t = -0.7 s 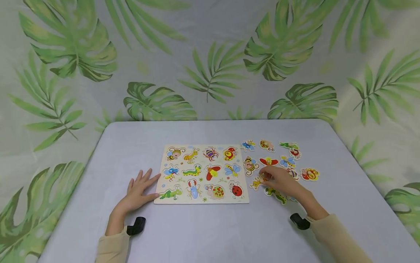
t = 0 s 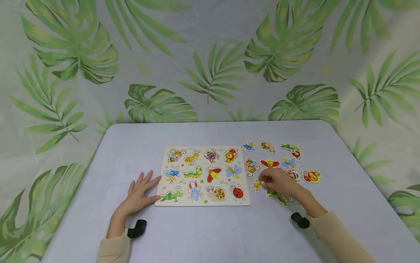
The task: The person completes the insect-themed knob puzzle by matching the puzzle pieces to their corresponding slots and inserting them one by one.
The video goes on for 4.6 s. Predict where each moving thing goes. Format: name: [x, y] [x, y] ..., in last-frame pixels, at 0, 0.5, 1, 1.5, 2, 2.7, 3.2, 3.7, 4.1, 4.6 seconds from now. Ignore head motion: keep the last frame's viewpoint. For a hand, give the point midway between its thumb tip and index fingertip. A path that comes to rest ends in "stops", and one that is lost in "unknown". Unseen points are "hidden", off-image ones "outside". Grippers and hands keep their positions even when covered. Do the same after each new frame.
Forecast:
yellow ant puzzle piece: [259, 184] [259, 184] [257, 182] [256, 178] [245, 172] [226, 165] [215, 163] [207, 160] [199, 158] [191, 159]
right hand: [263, 183] [262, 183] [261, 181] [255, 177] [245, 171] [229, 163] [219, 162] [212, 159] [204, 158] [198, 159]

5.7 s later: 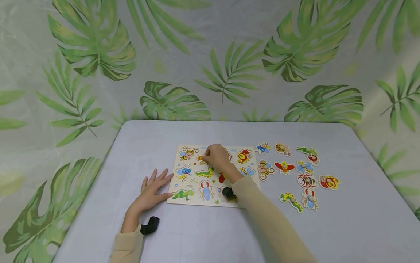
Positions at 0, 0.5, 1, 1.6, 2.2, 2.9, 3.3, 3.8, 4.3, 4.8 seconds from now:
right hand: [207, 158] [206, 158] [206, 158] [214, 155] [235, 154] [262, 157] [270, 160] [268, 166] stops

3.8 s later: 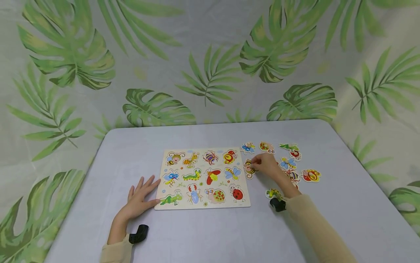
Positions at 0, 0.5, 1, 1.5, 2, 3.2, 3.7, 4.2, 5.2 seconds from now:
striped bee puzzle piece: [250, 168] [250, 168] [250, 168] [253, 169] [247, 167] [221, 163] [209, 163] [195, 163] [175, 163]
right hand: [253, 164] [251, 165] [252, 166] [254, 165] [250, 165] [225, 164] [213, 164] [198, 163] [182, 164]

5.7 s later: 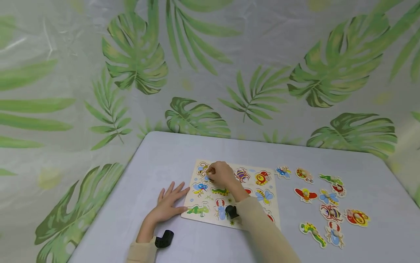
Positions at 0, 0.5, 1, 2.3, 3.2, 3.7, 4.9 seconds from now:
right hand: [211, 173] [210, 174] [208, 171] [207, 169] [220, 163] [234, 161] [267, 166]

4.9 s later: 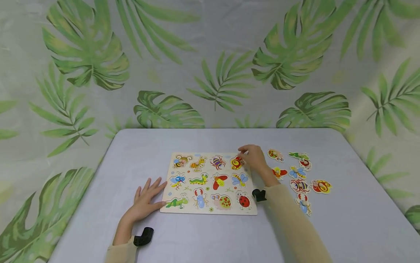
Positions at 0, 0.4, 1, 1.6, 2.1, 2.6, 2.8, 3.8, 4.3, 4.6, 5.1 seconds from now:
blue fly puzzle piece: [255, 155] [255, 155] [255, 155] [255, 155] [255, 154] [255, 154] [256, 155] [250, 159] [244, 162] [239, 164] [230, 167]
right hand: [241, 152] [251, 152] [259, 151] [259, 151] [258, 152] [259, 152] [259, 153] [254, 158] [248, 162] [244, 165] [235, 169]

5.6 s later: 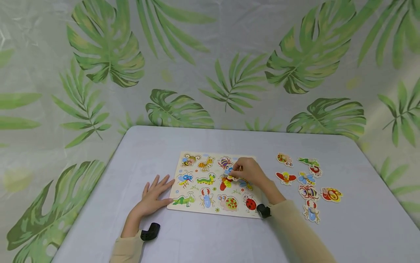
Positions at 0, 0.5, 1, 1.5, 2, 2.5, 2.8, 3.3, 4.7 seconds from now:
blue fly puzzle piece: [229, 172] [224, 173] [214, 175] [203, 177] [194, 179] [187, 179] [184, 179] stops
right hand: [234, 173] [229, 175] [220, 177] [210, 178] [201, 180] [194, 182] [190, 181] stops

